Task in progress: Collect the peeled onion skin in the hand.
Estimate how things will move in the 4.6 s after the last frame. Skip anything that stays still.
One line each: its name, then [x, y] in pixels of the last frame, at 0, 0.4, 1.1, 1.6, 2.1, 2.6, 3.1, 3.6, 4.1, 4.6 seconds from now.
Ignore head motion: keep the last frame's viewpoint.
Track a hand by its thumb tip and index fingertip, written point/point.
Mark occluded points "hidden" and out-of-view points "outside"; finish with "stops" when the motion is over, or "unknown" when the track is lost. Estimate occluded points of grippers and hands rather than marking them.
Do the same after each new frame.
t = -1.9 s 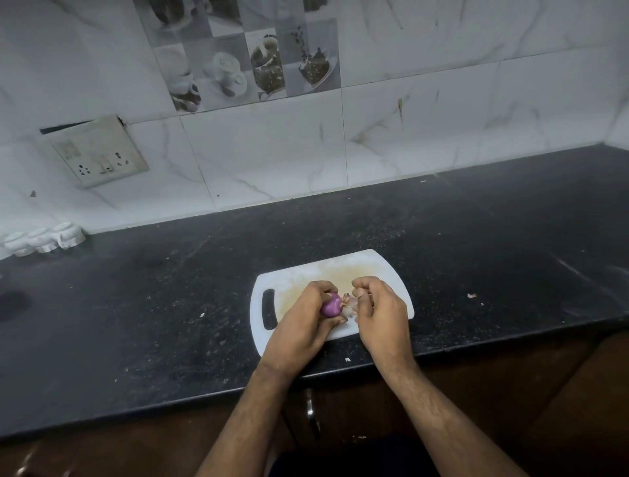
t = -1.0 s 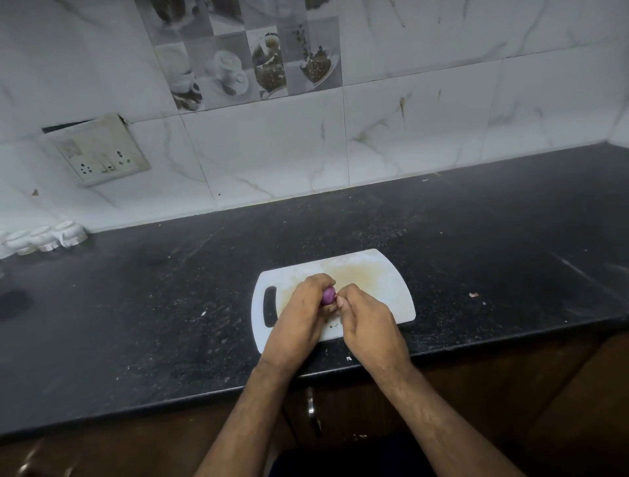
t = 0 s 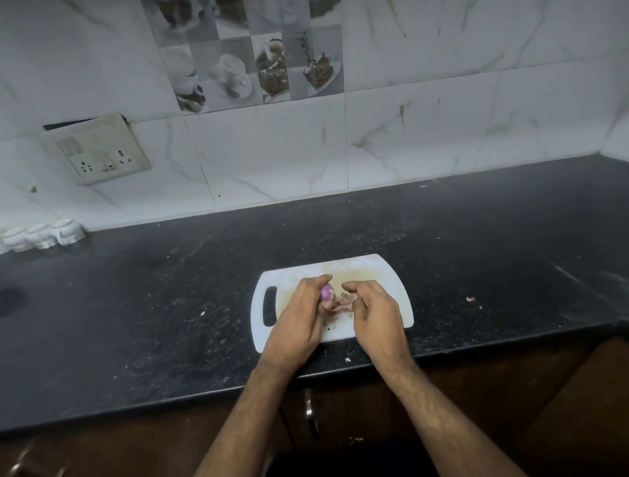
left hand: [324, 297]/[329, 275] [338, 310]/[326, 290] [330, 297]/[323, 278] [339, 303]/[320, 291] [337, 302]/[320, 286] [332, 299]/[325, 284] [326, 310]/[323, 284] [343, 314]/[333, 287] [327, 302]/[332, 279] [326, 308]/[333, 282]
right hand: [361, 296]/[346, 283] [362, 293]/[349, 279] [347, 296]/[333, 284] [344, 296]/[334, 284] [343, 306]/[331, 296] [338, 297]/[339, 313] [349, 303]/[346, 284] [346, 295]/[336, 297] [344, 296]/[338, 290] [343, 299]/[337, 297]

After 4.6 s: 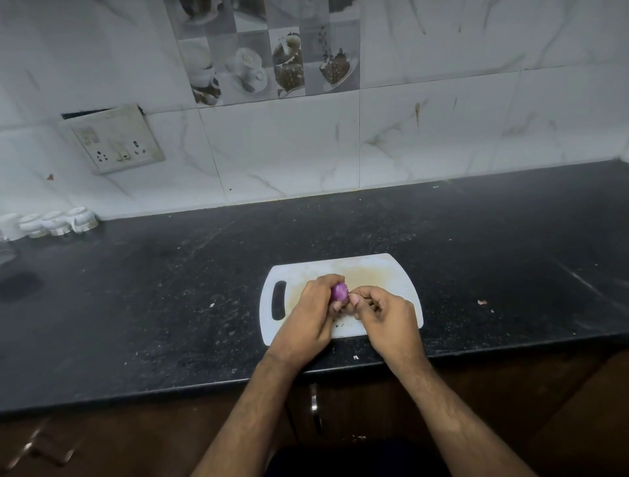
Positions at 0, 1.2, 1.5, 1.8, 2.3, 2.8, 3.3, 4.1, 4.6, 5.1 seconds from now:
small purple onion: [339, 292] [335, 290] [335, 290] [336, 291] [336, 296] [335, 302] [340, 297] [400, 283] [420, 263] [416, 270]
left hand: [335, 304]/[343, 279] [335, 295]/[334, 273] [332, 289]/[336, 274] [332, 286]/[339, 275] [335, 287]/[339, 293] [333, 285]/[334, 296] [348, 306]/[329, 275] [346, 284]/[345, 267] [372, 280]/[367, 265] [393, 281]/[388, 264]
right hand: [353, 297]/[347, 294] [342, 297]/[344, 301] [348, 298]/[345, 305] [353, 292]/[344, 297] [342, 308]/[337, 301] [337, 312]/[337, 304] [359, 285]/[352, 280] [390, 292]/[399, 271] [403, 276]/[419, 255] [401, 276]/[415, 252]

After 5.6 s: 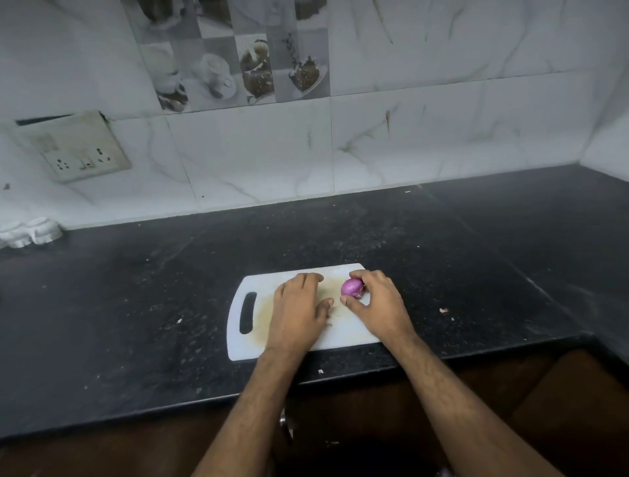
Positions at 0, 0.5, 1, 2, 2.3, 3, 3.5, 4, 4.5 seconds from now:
pinkish onion skins: [298, 323] [298, 323] [298, 323] [298, 323] [283, 318] [294, 316] [300, 315] [322, 299] [319, 305]
left hand: [329, 295]/[320, 275] [321, 298]/[308, 281] [264, 318]/[268, 292] [243, 289]/[279, 280] [253, 282]/[292, 274] [241, 294]/[275, 279] [263, 284]/[290, 281] [317, 315]/[314, 303] [291, 298]/[296, 284]
right hand: [342, 297]/[350, 274] [340, 297]/[354, 270] [323, 312]/[323, 279] [318, 298]/[308, 288] [308, 283]/[294, 289] [301, 314]/[297, 316] [319, 313]/[306, 307] [332, 292]/[323, 286] [336, 299]/[319, 292]

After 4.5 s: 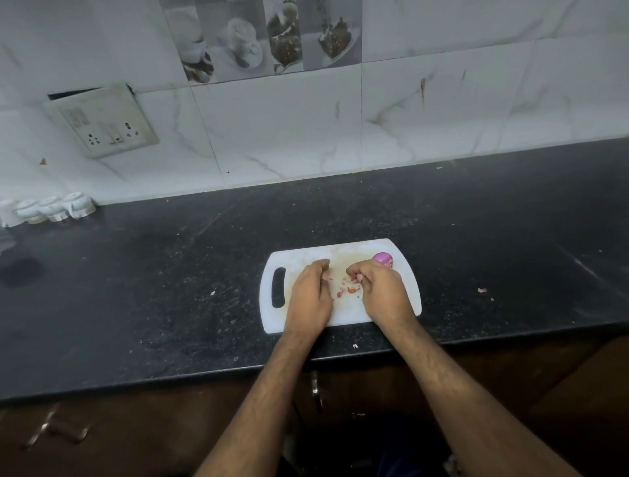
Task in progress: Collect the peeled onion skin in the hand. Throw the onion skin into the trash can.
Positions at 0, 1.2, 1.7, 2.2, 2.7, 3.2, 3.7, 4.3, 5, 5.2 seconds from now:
pinkish onion skins: [357, 280] [354, 277] [335, 279] [337, 289] [311, 289] [312, 289] [311, 287] [311, 282] [249, 335] [204, 392]
left hand: [323, 273]/[327, 261] [320, 261]/[335, 264] [317, 259]/[343, 253] [316, 258]/[324, 263] [289, 258]/[299, 257] [291, 258]/[304, 256] [286, 258]/[303, 254] [288, 258]/[306, 252] [185, 341]/[211, 325] [110, 423]/[141, 394]
right hand: [368, 276]/[350, 269] [349, 261]/[352, 270] [339, 266]/[323, 272] [372, 244]/[345, 239] [328, 282]/[325, 269] [345, 279]/[333, 255] [341, 301]/[331, 295] [344, 273]/[339, 266] [223, 353]/[206, 338] [153, 418]/[132, 410]

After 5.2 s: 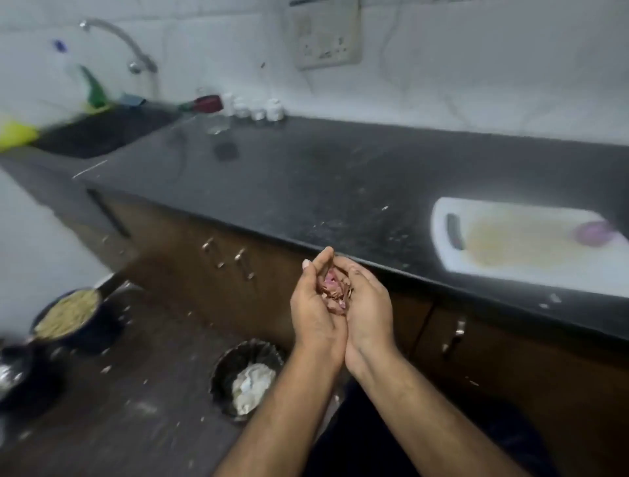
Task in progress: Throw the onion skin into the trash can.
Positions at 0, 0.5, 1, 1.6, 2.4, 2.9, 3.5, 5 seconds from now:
pinkish onion skins: [335, 290] [277, 385] [271, 395] [246, 386] [246, 386] [246, 386] [246, 386] hidden
left hand: [311, 263]/[335, 253] [221, 366]/[250, 343] [225, 373]/[247, 352] [197, 377]/[229, 369] [182, 363]/[210, 350] [167, 354]/[208, 328] [322, 300]/[368, 273] [550, 124]/[573, 140]
right hand: [345, 273]/[332, 259] [259, 347]/[247, 343] [257, 346]/[240, 353] [260, 320]/[252, 347] [243, 304]/[231, 320] [273, 280]/[247, 298] [490, 276]/[417, 269] outside/[627, 145]

